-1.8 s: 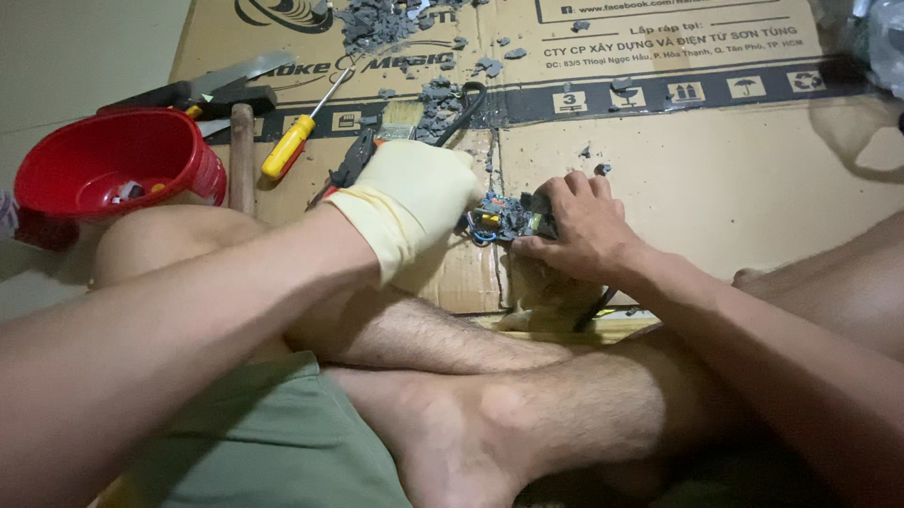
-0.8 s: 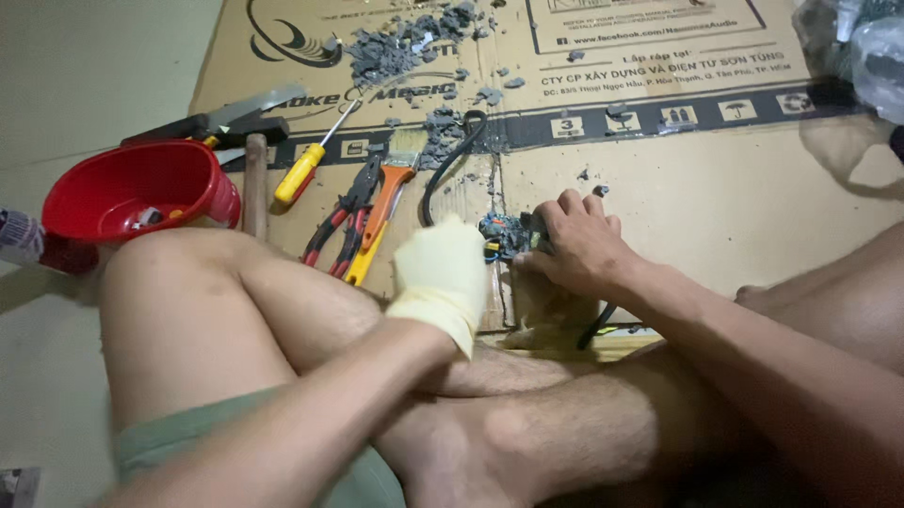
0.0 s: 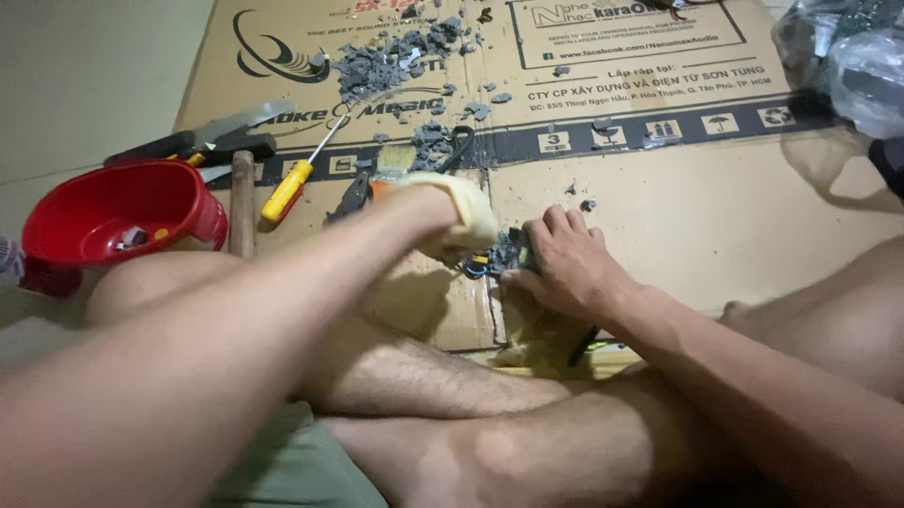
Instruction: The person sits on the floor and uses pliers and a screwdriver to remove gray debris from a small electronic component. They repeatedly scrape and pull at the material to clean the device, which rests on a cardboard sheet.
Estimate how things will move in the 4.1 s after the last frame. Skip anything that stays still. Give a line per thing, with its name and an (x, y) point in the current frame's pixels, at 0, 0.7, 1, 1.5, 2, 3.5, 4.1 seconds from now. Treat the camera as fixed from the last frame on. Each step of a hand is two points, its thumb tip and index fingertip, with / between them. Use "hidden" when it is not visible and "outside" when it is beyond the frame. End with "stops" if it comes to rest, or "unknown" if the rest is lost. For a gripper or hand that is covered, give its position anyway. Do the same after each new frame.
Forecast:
small circuit board device with gray potting and black cables: (506, 254) (507, 251) (504, 251) (505, 253) (505, 251) (505, 250) (485, 254)
wooden-handled screwdriver with gray collar: hidden hidden hidden hidden (463, 266) (457, 265) (439, 255)
left hand: (460, 238)/(456, 244) (466, 285)/(463, 282) (434, 261)/(428, 253) (459, 234)/(457, 232) (464, 300)/(471, 265) (471, 297)/(461, 276) (427, 265)/(438, 269)
right hand: (504, 271)/(527, 237) (505, 271)/(531, 233) (501, 274)/(531, 234) (500, 274)/(530, 237) (504, 276)/(529, 235) (508, 270)/(533, 234) (489, 287)/(470, 249)

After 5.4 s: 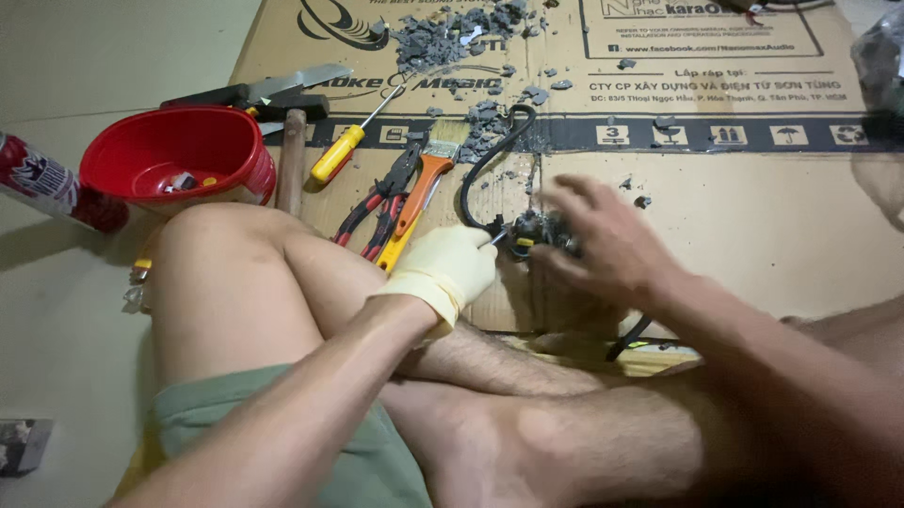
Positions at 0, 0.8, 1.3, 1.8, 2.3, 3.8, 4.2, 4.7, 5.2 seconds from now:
small circuit board device with gray potting and black cables: (541, 234) (555, 241) (555, 240) (555, 237) (556, 234) (536, 221) (556, 242) stops
wooden-handled screwdriver with gray collar: (489, 244) (505, 250) (515, 254) hidden hidden (506, 244) (504, 252) (510, 262) (513, 257)
left hand: (492, 246)/(491, 256) (510, 259)/(500, 257) (508, 265)/(508, 276) (508, 249)/(502, 258) (506, 257)/(506, 265) (514, 252)/(510, 283) (503, 251)/(510, 255) (501, 279)/(489, 278) (519, 255)/(518, 264)
right hand: (534, 251)/(533, 199) (547, 266)/(589, 230) (548, 259)/(592, 232) (548, 258)/(589, 229) (548, 260)/(595, 235) (522, 237)/(532, 202) (554, 272)/(601, 221) (567, 288)/(595, 243) (563, 283)/(589, 238)

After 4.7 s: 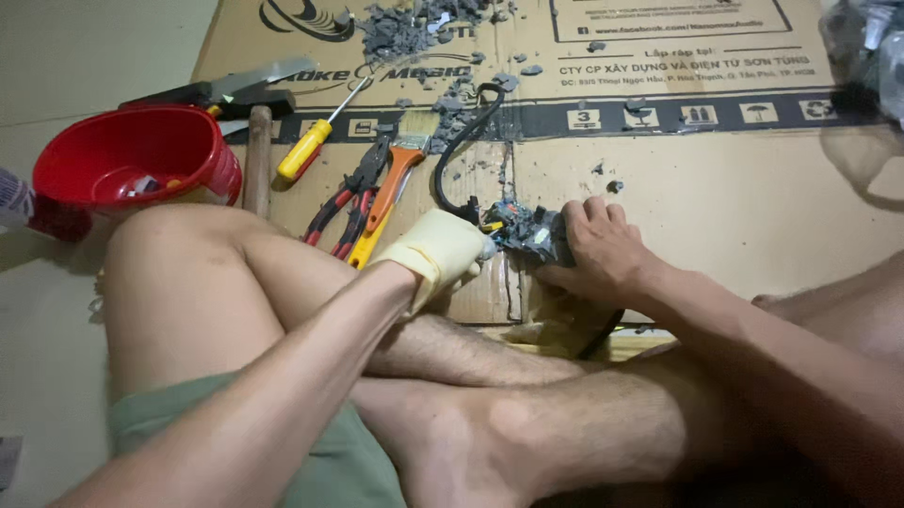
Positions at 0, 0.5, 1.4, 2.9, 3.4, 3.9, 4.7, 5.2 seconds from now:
wooden-handled screwdriver with gray collar: (484, 251) (485, 246) hidden (501, 248) (490, 259) (493, 265) (494, 267) (490, 261)
left hand: (476, 268)/(464, 268) (491, 244)/(490, 253) (480, 231)/(484, 232) (498, 242)/(509, 246) (484, 259)/(499, 262) (498, 266)/(489, 278) (495, 258)/(496, 271) (491, 253)/(489, 263)
right hand: (541, 274)/(568, 228) (538, 270)/(562, 223) (524, 255)/(561, 222) stops

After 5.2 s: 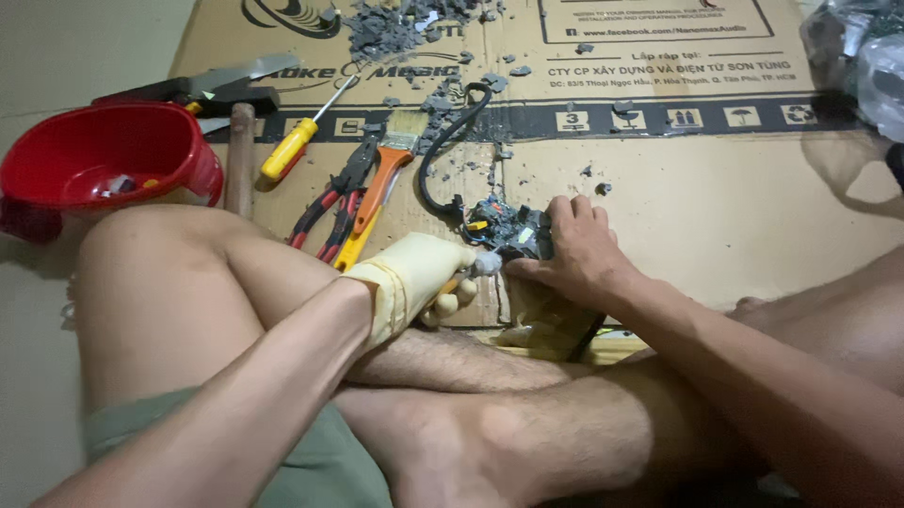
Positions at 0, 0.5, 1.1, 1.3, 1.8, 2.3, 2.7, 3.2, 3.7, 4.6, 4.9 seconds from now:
small circuit board device with gray potting and black cables: (510, 230) (510, 229) (508, 225) (511, 226) (511, 224) (521, 229) (485, 208) (521, 215) stops
wooden-handled screwdriver with gray collar: (479, 267) (477, 267) (489, 268) (489, 271) (487, 261) (482, 259) (477, 258) (471, 256) (463, 256) (406, 256) (406, 256)
left hand: (480, 259)/(478, 269) (480, 256)/(477, 269) (485, 264)/(491, 270) (484, 272)/(498, 267) (485, 260)/(500, 249) (497, 252)/(497, 251) (527, 278)/(530, 257) (476, 254)/(485, 259) (462, 259)/(473, 257) (378, 208)/(368, 207) (367, 198)/(357, 195)
right hand: (513, 266)/(549, 221) (512, 265)/(547, 220) (502, 252)/(548, 221) (511, 249)/(550, 218) (523, 272)/(546, 223) (519, 276)/(542, 229) (546, 262)/(538, 225) (518, 248)/(555, 211) (530, 239)/(554, 202) (525, 235)/(554, 191) (525, 234)/(553, 189)

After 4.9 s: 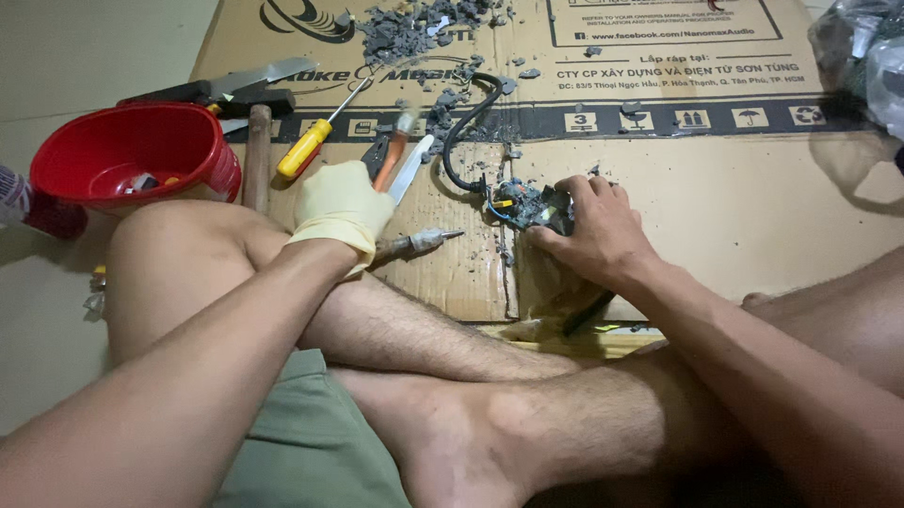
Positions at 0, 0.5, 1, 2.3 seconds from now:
red and black pliers: (371, 161) (371, 161) (364, 185) (415, 189)
orange-handled paintbrush: (394, 147) (340, 139) (341, 149) (341, 149)
left hand: (377, 194)/(367, 191) (322, 170)/(301, 152) (345, 204)/(329, 201) (405, 220)/(372, 195)

